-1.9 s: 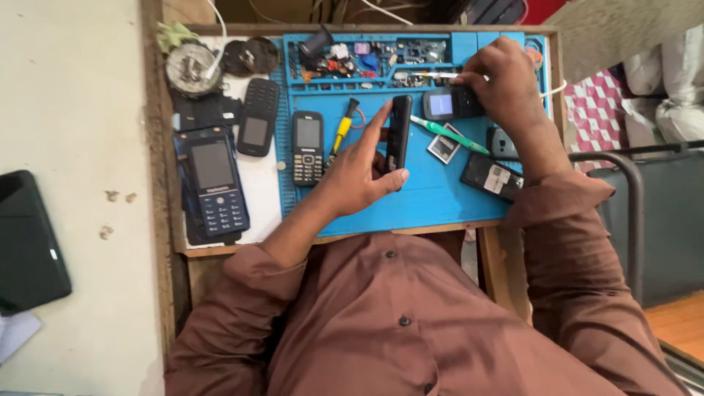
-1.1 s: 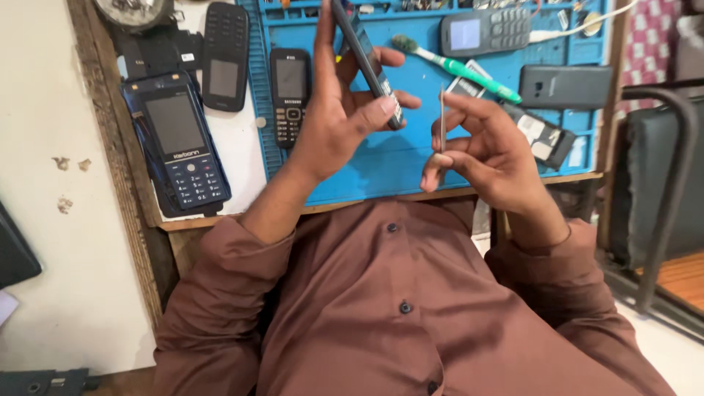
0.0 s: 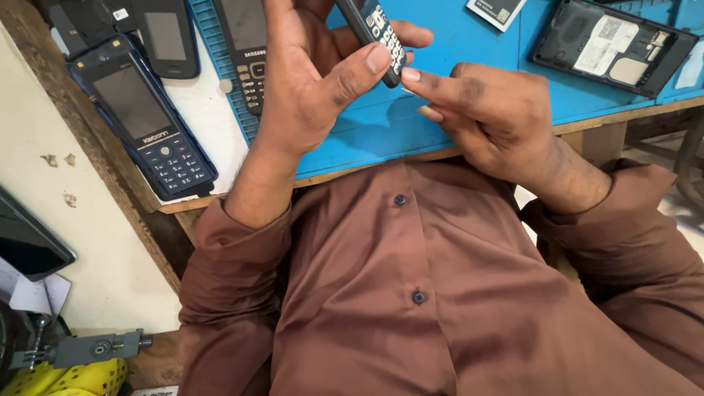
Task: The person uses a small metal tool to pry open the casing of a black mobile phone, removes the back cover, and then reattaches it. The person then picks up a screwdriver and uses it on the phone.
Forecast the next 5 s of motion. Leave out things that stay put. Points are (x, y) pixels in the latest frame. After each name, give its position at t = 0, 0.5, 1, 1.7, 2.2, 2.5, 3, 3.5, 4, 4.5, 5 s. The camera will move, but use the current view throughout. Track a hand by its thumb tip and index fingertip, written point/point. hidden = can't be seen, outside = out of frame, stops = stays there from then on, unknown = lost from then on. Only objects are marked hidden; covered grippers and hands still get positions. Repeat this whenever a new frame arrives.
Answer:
black keypad phone with white keys: (366, 24) (366, 18) (374, 16) (370, 11) (363, 12) (355, 9) (355, 13) (357, 12) (352, 7) (353, 10) (362, 18)
thin metal pry tool: (414, 91) (415, 86) (422, 78) hidden hidden hidden hidden hidden hidden hidden (426, 81)
left hand: (382, 53)/outside (384, 54)/outside (405, 56)/outside (395, 54)/outside (398, 63)/outside (405, 63)/outside (408, 65)/(363, 2) (409, 61)/(365, 6) (403, 56)/outside (405, 60)/outside (408, 66)/outside
right hand: (428, 108)/(411, 83) (442, 99)/(417, 73) (444, 94)/(424, 59) (458, 94)/(430, 64) (467, 98)/(430, 67) (468, 98)/(430, 70) (462, 98)/(430, 72) (457, 91)/(427, 65) (455, 90)/(431, 64) (458, 88)/(428, 63) (449, 91)/(432, 70)

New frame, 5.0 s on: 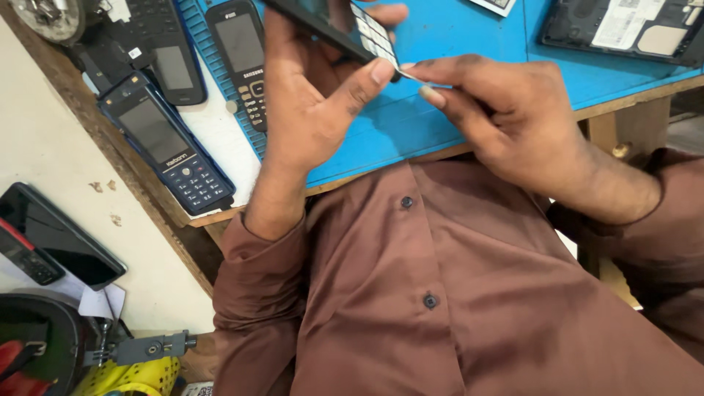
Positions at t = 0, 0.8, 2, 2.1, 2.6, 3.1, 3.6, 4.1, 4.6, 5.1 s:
black keypad phone with white keys: (336, 24) (369, 42) (363, 38) (362, 38) (357, 36) (360, 39) (359, 43) (365, 53) (365, 77) (368, 77)
thin metal pry tool: (416, 78) (445, 105) (451, 96) (450, 97) (449, 105) (454, 101) (445, 96) (440, 118) (443, 123) (450, 110)
left hand: (389, 68)/outside (399, 83)/(369, 7) (409, 92)/(368, 17) (408, 94)/(366, 17) (404, 108)/outside (406, 99)/(370, 0) (400, 89)/(372, 5) (407, 111)/(373, 30) (411, 117)/outside (415, 120)/outside
right hand: (439, 88)/(416, 68) (420, 109)/(415, 86) (426, 102)/(422, 69) (423, 106)/(421, 71) (420, 109)/(420, 75) (420, 107)/(423, 76) (419, 117)/(418, 66) (435, 141)/(408, 66) (440, 150)/(399, 91) (443, 149)/(396, 88)

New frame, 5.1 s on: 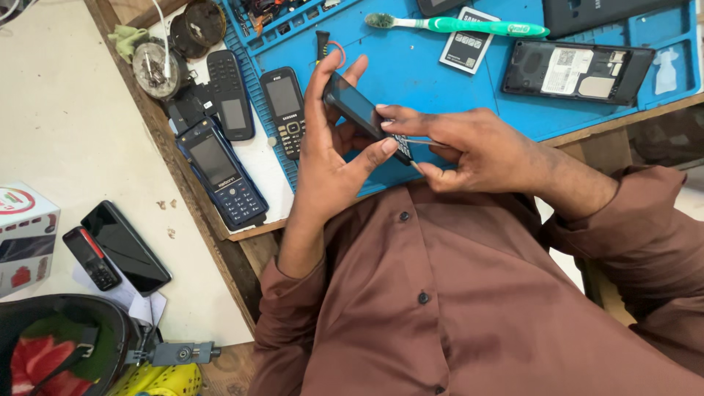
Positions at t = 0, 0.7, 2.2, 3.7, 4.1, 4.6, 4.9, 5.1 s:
black keypad phone with white keys: (366, 119) (366, 116) (364, 114) (353, 117) (333, 109) stops
thin metal pry tool: (427, 143) (416, 161) (418, 164) (402, 127) (396, 139) stops
left hand: (398, 145)/(329, 61) (395, 145)/(321, 59) (402, 151)/(320, 58) (375, 145)/(310, 47) (361, 128)/(280, 58) (355, 124)/(269, 59) (355, 127)/(267, 69) (361, 126)/(270, 61)
right hand: (426, 173)/(386, 127) (426, 170)/(386, 119) (430, 170)/(388, 126) (426, 137)/(401, 123) (414, 150)/(397, 134) (412, 139)/(395, 138) (420, 145)/(400, 137) (425, 150)/(395, 138)

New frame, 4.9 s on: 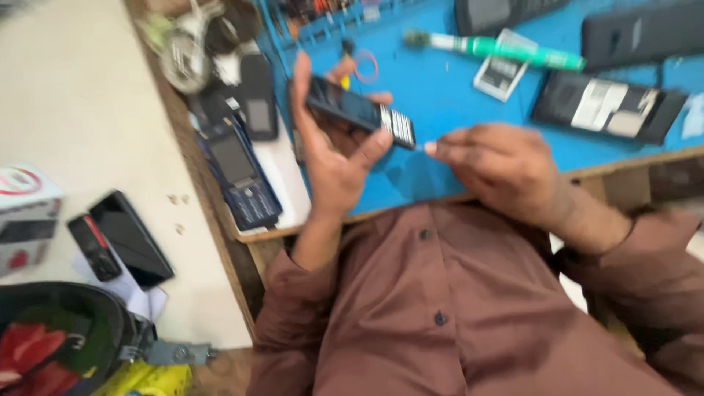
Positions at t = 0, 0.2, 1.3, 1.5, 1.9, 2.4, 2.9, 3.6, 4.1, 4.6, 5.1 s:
black keypad phone with white keys: (360, 112) (363, 112) (361, 106) (363, 106) (367, 102) (367, 101) (363, 97) (365, 98) (366, 99) (375, 100) (367, 100)
thin metal pry tool: (424, 150) (423, 149) (418, 141) (417, 134) (419, 132) (423, 129) (426, 125) (430, 130) stops
left hand: (388, 135)/(304, 68) (395, 134)/(309, 60) (397, 133)/(320, 49) (400, 132)/(322, 53) (402, 129)/(323, 52) (401, 126)/(314, 52) (402, 122)/(314, 56) (401, 122)/(316, 58) (402, 125)/(318, 58) (411, 126)/(330, 59) (401, 123)/(320, 50)
right hand: (451, 159)/(434, 149) (457, 164)/(430, 149) (451, 167)/(422, 142) (457, 164)/(424, 137) (478, 163)/(422, 129) (480, 162)/(425, 133) (473, 150)/(433, 125) (477, 152)/(437, 125) (475, 154)/(436, 126) (474, 164)/(437, 130) (464, 155)/(443, 128)

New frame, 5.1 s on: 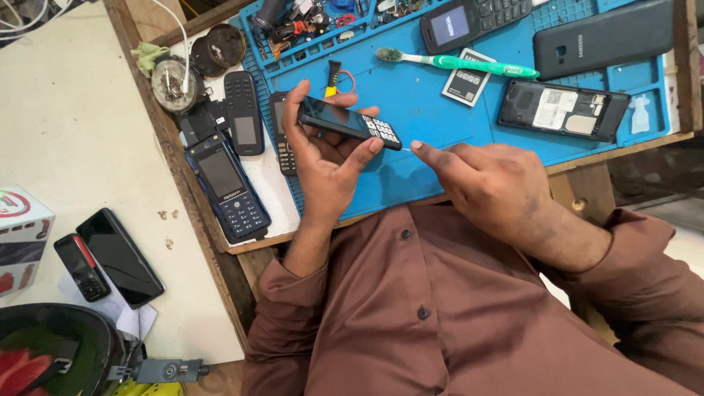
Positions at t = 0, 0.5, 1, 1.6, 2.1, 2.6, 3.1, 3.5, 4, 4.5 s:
black keypad phone with white keys: (350, 123) (369, 140) (366, 134) (368, 139) (361, 136) (348, 134) (333, 125) (337, 123) (345, 125) (345, 125)
thin metal pry tool: (408, 150) (425, 174) (432, 151) (454, 121) (445, 117) (407, 163) (399, 154) (399, 149) stops
left hand: (380, 142)/(307, 83) (390, 168)/(339, 91) (395, 164)/(339, 95) (391, 166)/(341, 90) (382, 159)/(332, 87) (369, 152)/(315, 85) (362, 141)/(289, 91) (368, 141)/(294, 92) (382, 146)/(302, 94) (381, 146)/(302, 92)
right hand: (437, 168)/(416, 145) (406, 197)/(405, 163) (414, 172)/(421, 173) (422, 146)/(426, 145) (448, 132)/(427, 92) (424, 169)/(401, 156) (416, 168)/(407, 160) (420, 163)/(409, 151) (422, 162)/(413, 154) (428, 162)/(409, 150)

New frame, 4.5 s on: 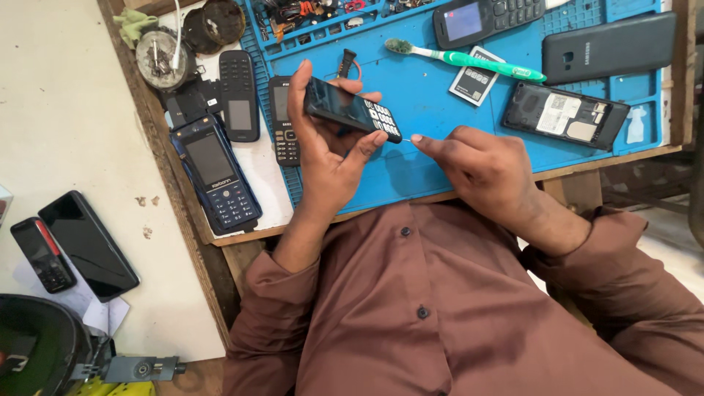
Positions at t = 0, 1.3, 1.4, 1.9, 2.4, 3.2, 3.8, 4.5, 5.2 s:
black keypad phone with white keys: (352, 110) (355, 112) (356, 112) (358, 113) (382, 133) (385, 128) (385, 127) (385, 128) (375, 128)
thin metal pry tool: (409, 140) (411, 144) (412, 144) (416, 127) (417, 136) (419, 150) (421, 149) (417, 144) (438, 148)
left hand: (388, 135)/(308, 72) (387, 134)/(308, 74) (388, 135)/(308, 74) (386, 136)/(306, 73) (399, 162)/(346, 77) (400, 150)/(353, 74) (398, 147)/(346, 72) (392, 139)/(355, 65) (381, 137)/(349, 65)
right hand: (433, 154)/(415, 141) (436, 154)/(419, 144) (438, 154)/(421, 144) (433, 147)/(423, 124) (418, 192)/(418, 144) (409, 187)/(406, 148) (408, 190)/(407, 147) (409, 182)/(405, 144) (419, 177)/(406, 148)

